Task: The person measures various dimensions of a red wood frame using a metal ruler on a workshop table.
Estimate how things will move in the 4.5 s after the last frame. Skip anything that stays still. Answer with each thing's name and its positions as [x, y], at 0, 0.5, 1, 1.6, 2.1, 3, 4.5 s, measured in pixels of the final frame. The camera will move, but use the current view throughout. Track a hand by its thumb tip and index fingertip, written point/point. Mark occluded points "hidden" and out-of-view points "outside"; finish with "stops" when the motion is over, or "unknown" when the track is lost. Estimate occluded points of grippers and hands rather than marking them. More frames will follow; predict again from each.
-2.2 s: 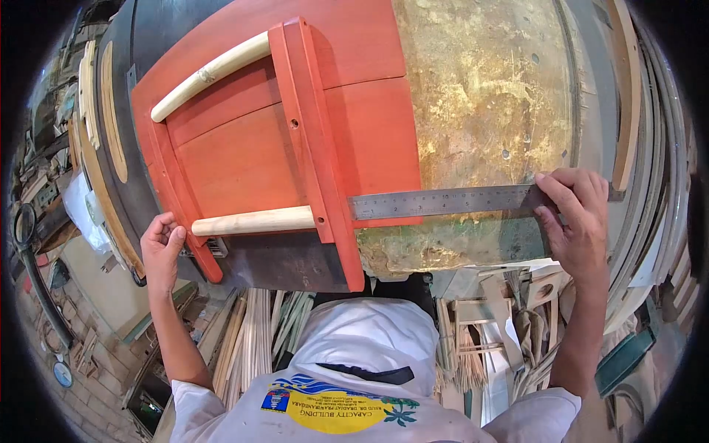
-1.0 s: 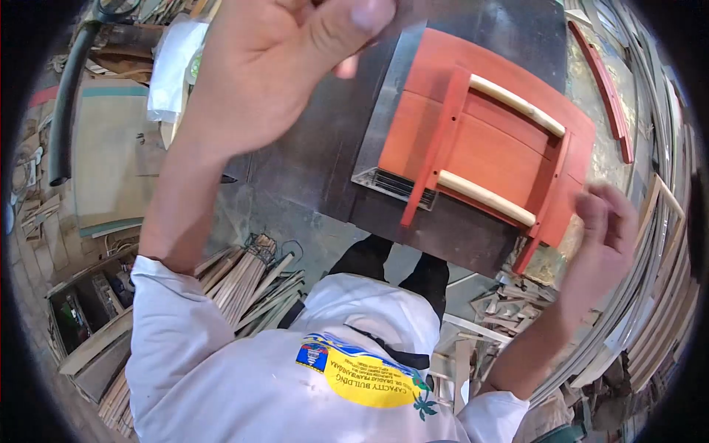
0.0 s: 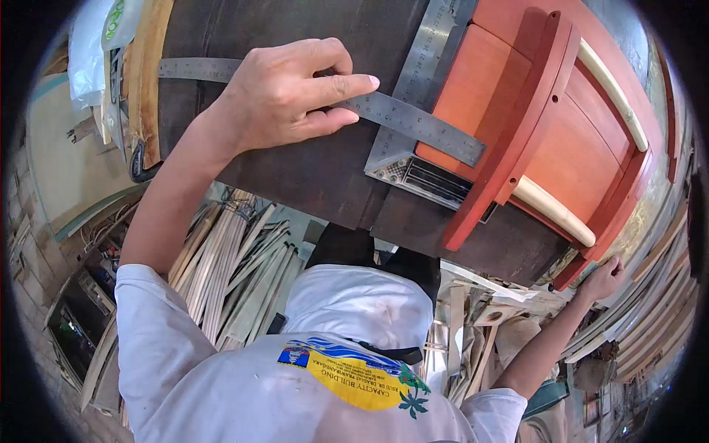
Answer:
long metal ruler: [319, 91] [332, 97] stops
left hand: [342, 110]/[373, 82] [351, 118]/[379, 88] [349, 119]/[378, 92] [349, 121]/[379, 92] [351, 123]/[379, 92] [354, 124]/[379, 92] [348, 123]/[379, 92]

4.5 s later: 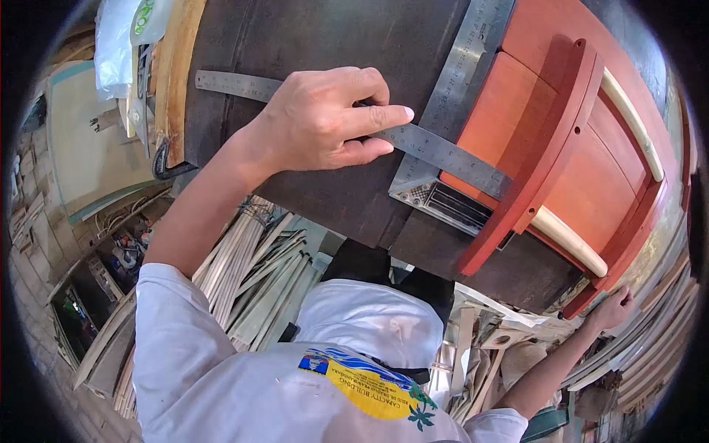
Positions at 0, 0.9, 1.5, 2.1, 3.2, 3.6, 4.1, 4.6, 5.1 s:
long metal ruler: [357, 117] [347, 116] hidden [654, 320] [614, 289] [612, 288] [611, 288] [655, 296] [658, 269]

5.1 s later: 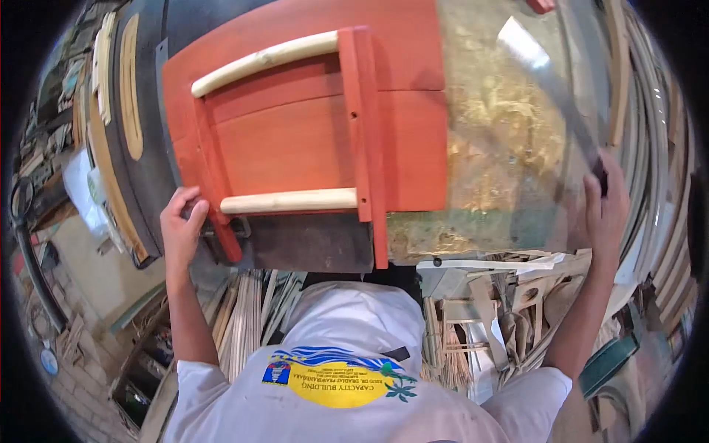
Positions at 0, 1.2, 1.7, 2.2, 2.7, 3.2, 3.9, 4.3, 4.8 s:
long metal ruler: [574, 120] [504, 190] [499, 192] [495, 191] [497, 192] [503, 189] stops
left hand: [203, 201]/[198, 195] [209, 204]/[204, 198] [207, 203]/[204, 200] [206, 203]/[204, 198] [207, 204]/[204, 198] [196, 193]/[189, 172] [204, 190]/[195, 170] stops
right hand: [586, 172]/[597, 149] [528, 200]/[525, 169] [526, 202]/[526, 172] [526, 203]/[525, 172] [524, 203]/[525, 172] [466, 214]/[489, 173] [359, 172]/[396, 133] stops

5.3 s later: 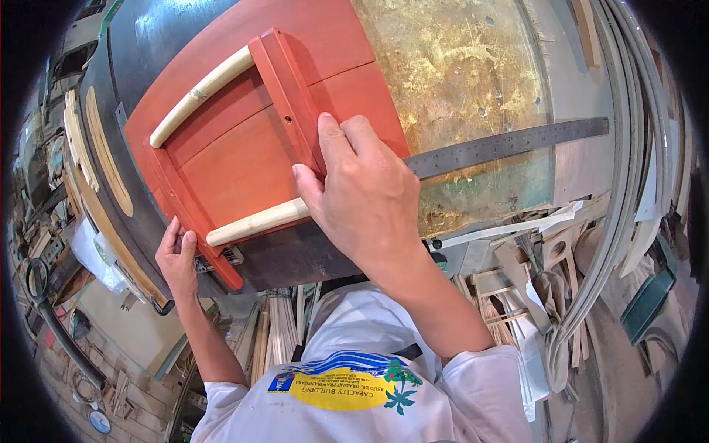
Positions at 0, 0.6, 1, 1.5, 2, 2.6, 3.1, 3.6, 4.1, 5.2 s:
long metal ruler: [493, 146] [493, 146] [493, 148] [504, 137] [511, 128] [500, 133] [489, 137] [487, 141] [488, 144] [387, 70]
left hand: [190, 231]/[177, 212] [193, 231]/[180, 211] [196, 235]/[180, 212] [209, 244]/[190, 220] [206, 241]/[192, 221] [206, 238]/[194, 221] [206, 235]/[193, 217] [205, 235]/[191, 217] [205, 237]/[192, 217] [144, 291]/[145, 261]
right hand: [310, 172]/[332, 122] [480, 170]/[471, 108] [507, 160]/[488, 122] [499, 158]/[479, 123] [501, 161]/[485, 124] [501, 163]/[487, 131] [501, 163]/[493, 134] [504, 162]/[495, 134] [503, 162]/[493, 132] [419, 408]/[415, 426]

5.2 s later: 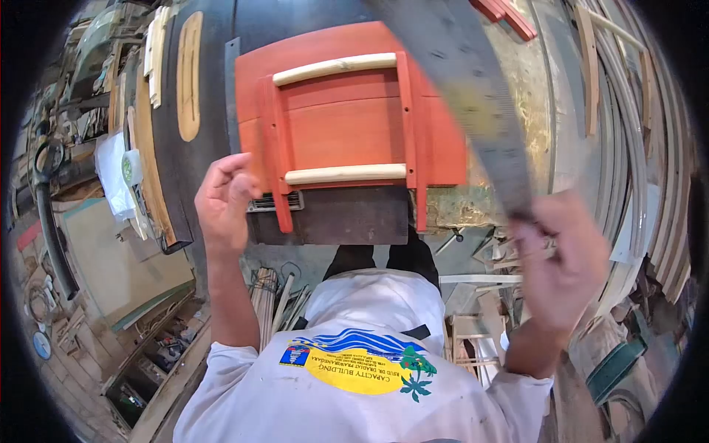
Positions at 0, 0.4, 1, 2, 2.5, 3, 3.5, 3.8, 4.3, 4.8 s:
long metal ruler: [479, 105] [106, 254] [172, 215] [203, 190] stops
left hand: [245, 174]/[249, 156] [120, 262]/[139, 247] [199, 210]/[191, 191] [231, 191]/[230, 174] [232, 190]/[231, 172] unknown
right hand: [510, 228]/[522, 205] [213, 271]/[211, 270] [508, 165]/[516, 165] stops

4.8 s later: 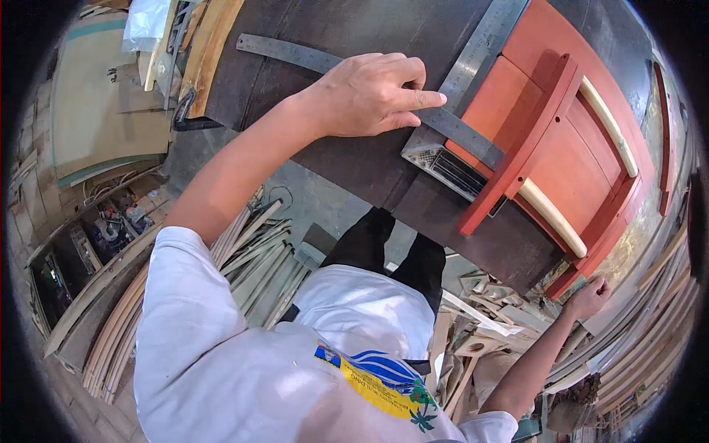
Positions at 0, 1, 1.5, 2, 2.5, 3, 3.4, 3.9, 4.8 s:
long metal ruler: [377, 81] [448, 106] [421, 100] [395, 93] stops
left hand: [412, 120]/[445, 101] [507, 123]/[520, 102] [413, 125]/[444, 97] [417, 124]/[444, 109] [417, 123]/[446, 110] stops
right hand: [601, 276]/[599, 279] [621, 260]/[621, 252] [600, 271]/[600, 265] stops

